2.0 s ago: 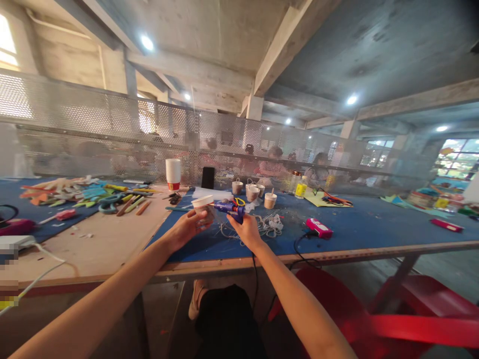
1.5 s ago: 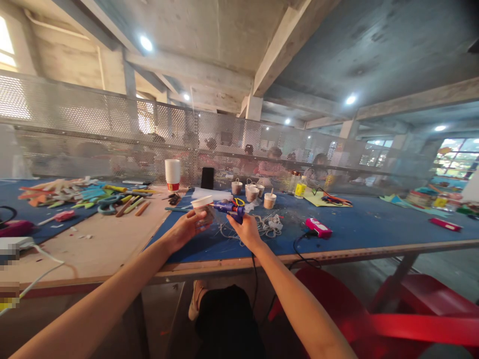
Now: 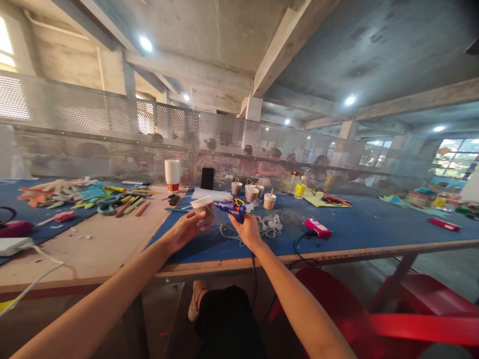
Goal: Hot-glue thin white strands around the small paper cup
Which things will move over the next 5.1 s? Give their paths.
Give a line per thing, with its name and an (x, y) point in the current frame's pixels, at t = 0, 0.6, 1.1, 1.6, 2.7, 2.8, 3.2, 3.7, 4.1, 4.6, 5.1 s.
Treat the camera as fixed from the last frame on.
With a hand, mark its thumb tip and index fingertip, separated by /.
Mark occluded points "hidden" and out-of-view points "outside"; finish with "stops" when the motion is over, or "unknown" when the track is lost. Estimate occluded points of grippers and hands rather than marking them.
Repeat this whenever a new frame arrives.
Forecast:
blue hot glue gun: (231, 209) (232, 208) (240, 202) (243, 213) (249, 222) stops
right hand: (230, 216)/(232, 216) (230, 216)/(233, 216) (238, 208)/(238, 211) (242, 217)/(249, 222) (216, 212)/(218, 214) (217, 212)/(218, 214) (217, 210)/(219, 213) stops

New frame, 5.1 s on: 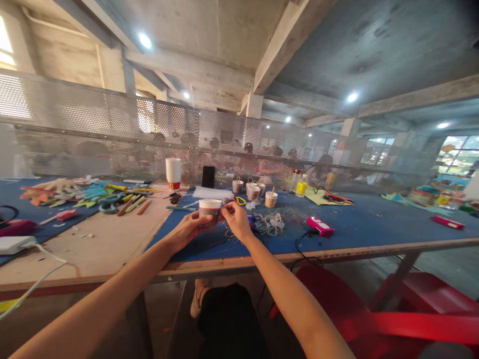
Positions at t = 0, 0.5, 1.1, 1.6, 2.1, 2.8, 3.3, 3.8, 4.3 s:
blue hot glue gun: (251, 220) (251, 220) (251, 220) (251, 220) (251, 220) (251, 220) (246, 218) (247, 201) (237, 198)
thin white strand: (228, 230) (228, 230) (228, 230) (228, 230) (228, 230) (217, 219) (230, 229) stops
left hand: (213, 217)/(218, 211) (212, 216)/(218, 211) (212, 215)/(215, 210) (212, 215)/(215, 210) (211, 216)/(215, 210) (207, 214)/(209, 209) stops
right hand: (222, 208)/(224, 211) (221, 208)/(223, 211) (219, 209)/(221, 211) (219, 208)/(221, 212) (220, 208)/(222, 212) (215, 216)/(214, 218) (245, 221)/(255, 225) (251, 205)/(250, 210) (235, 209)/(233, 209)

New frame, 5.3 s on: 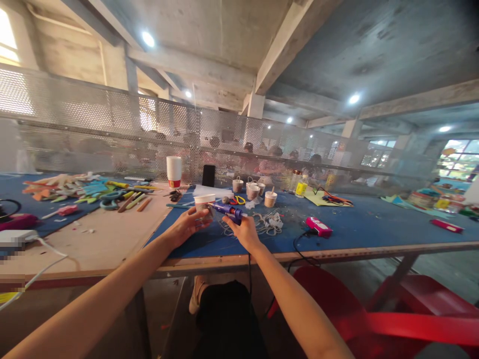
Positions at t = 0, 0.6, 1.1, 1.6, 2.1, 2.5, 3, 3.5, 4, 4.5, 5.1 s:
blue hot glue gun: (228, 211) (228, 211) (229, 212) (229, 212) (230, 211) (231, 210) (231, 210) (231, 210) (245, 202) (252, 210) (255, 219)
right hand: (224, 218)/(227, 219) (224, 218)/(228, 217) (224, 219)/(227, 217) (224, 219)/(228, 218) (226, 218)/(229, 216) (227, 218)/(230, 217) (227, 217)/(230, 215) (227, 217)/(231, 215) (240, 208)/(242, 208) (252, 213)/(256, 221) (246, 208)/(249, 210)

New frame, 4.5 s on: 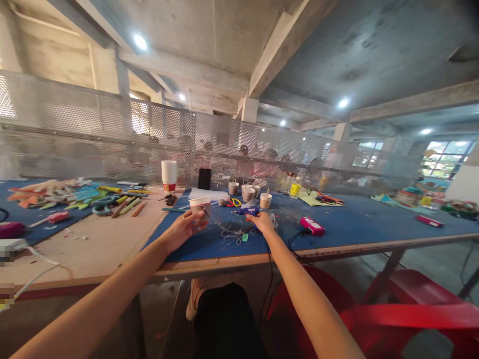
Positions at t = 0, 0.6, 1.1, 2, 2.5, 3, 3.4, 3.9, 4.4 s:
right hand: (248, 215)/(253, 223) (243, 211)/(245, 212) (208, 215)/(212, 215) (218, 205)/(219, 208) stops

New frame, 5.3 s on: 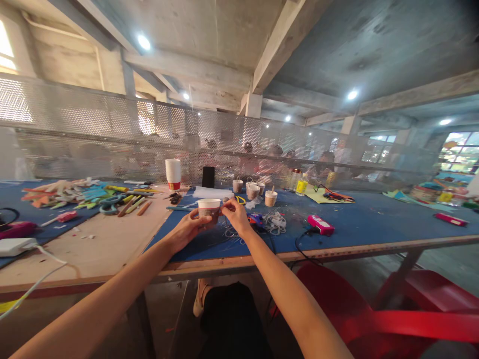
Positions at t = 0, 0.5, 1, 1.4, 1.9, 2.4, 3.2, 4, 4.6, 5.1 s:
blue hot glue gun: (256, 218) (256, 218) (256, 218) (256, 218) (256, 218) (256, 218) (256, 218) (256, 218) (251, 218) (255, 199)
thin white strand: (230, 230) (230, 231) (230, 231) (230, 231) (229, 231) (229, 231) (229, 231) (213, 220) (229, 232) (229, 230)
right hand: (221, 208)/(223, 210) (222, 209)/(224, 210) (221, 207)/(221, 208) (220, 209)/(221, 209) (217, 210)/(219, 211) (219, 210)/(221, 212) (218, 209)/(221, 211) (213, 222)/(212, 222) (253, 222)/(262, 223) (257, 207)/(257, 208)

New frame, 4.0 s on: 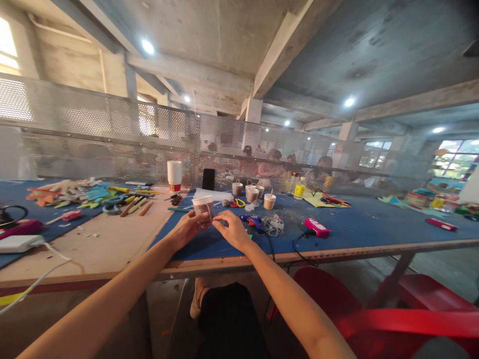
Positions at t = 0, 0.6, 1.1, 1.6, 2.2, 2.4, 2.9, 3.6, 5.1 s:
blue hot glue gun: (252, 221) (251, 220) (254, 201) (239, 200) (230, 213) (230, 213) (228, 216) (229, 216) (232, 214)
thin white strand: (214, 220) (229, 232) stops
right hand: (214, 222)/(213, 223) (252, 223)/(261, 225) (256, 209)/(256, 210) (235, 211)/(233, 210) (225, 220)/(225, 224) (224, 221)/(224, 222) stops

